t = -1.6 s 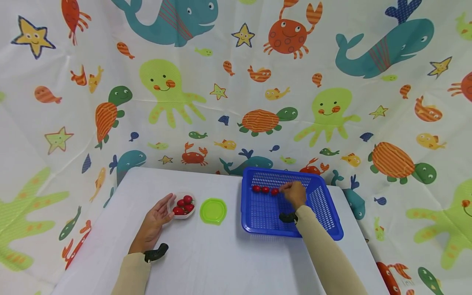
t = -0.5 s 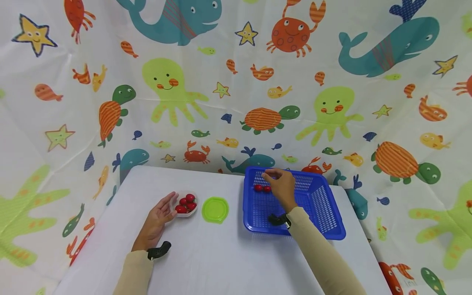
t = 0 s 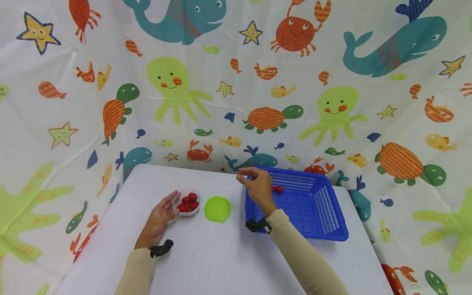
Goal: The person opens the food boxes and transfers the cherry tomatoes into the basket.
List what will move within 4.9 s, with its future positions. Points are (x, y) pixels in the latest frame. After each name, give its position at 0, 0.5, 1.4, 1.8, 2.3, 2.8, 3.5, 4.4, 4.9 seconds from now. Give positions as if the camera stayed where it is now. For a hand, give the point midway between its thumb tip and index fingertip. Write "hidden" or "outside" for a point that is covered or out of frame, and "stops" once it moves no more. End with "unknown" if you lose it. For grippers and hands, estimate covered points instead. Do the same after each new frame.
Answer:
red cherry tomato: (192, 197) (192, 197) (192, 197) (191, 197) (191, 197) (193, 197) (203, 188) (245, 185) (259, 187)
right hand: (234, 174) (209, 184) (189, 198) (187, 197) (187, 196) (190, 190) (204, 181) (248, 179) (262, 183)

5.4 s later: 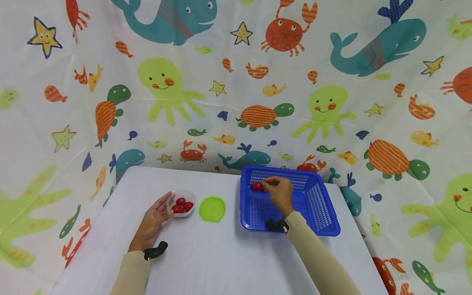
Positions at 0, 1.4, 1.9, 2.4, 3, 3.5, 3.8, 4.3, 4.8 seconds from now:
red cherry tomato: (256, 187) (262, 195) stops
right hand: (259, 183) (261, 187) (238, 183) (208, 190) (185, 206) (178, 211) (175, 215) (174, 217) (175, 212)

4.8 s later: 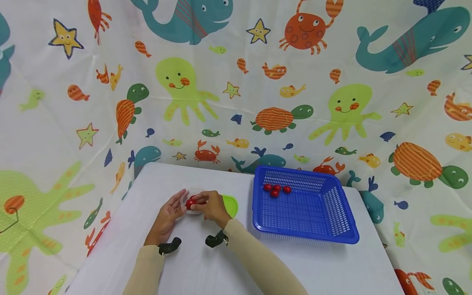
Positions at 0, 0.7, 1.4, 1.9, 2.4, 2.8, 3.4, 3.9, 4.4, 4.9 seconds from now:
red cherry tomato: (190, 203) (200, 189) (223, 178) (247, 178) (267, 182) (275, 184) (282, 186) (282, 189) (282, 193) (283, 195)
right hand: (187, 204) (197, 190) (220, 179) (244, 179) (264, 183) (273, 185) (279, 187) (279, 191) (279, 195) (273, 184)

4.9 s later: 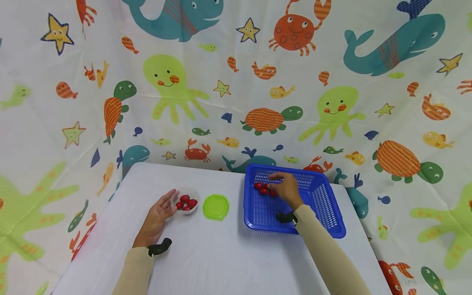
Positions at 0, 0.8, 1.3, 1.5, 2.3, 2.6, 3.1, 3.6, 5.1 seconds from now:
right hand: (265, 183) (226, 178) (207, 183) (200, 186) (186, 195) (184, 197) (181, 198) (176, 203) (174, 208)

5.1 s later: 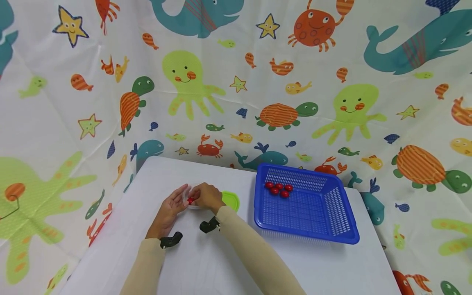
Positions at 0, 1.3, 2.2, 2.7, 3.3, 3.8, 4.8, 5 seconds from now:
red cherry tomato: (191, 199) (193, 192) (212, 178) (232, 175) (263, 176) (283, 181) (297, 186) (298, 186)
right hand: (185, 201) (187, 192) (209, 177) (230, 174) (261, 177) (281, 181) (296, 186) (296, 187)

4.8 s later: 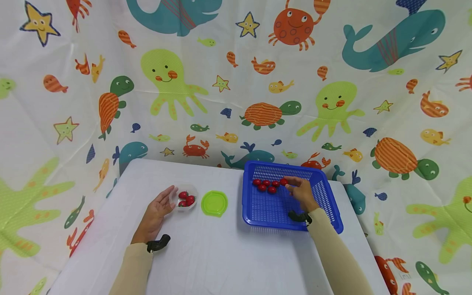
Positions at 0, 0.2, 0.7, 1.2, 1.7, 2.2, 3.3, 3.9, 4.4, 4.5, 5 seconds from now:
right hand: (282, 182) (283, 183) (283, 186) (282, 187) (269, 175) (245, 174) (207, 185) (190, 192) (181, 199) (180, 200) (177, 202)

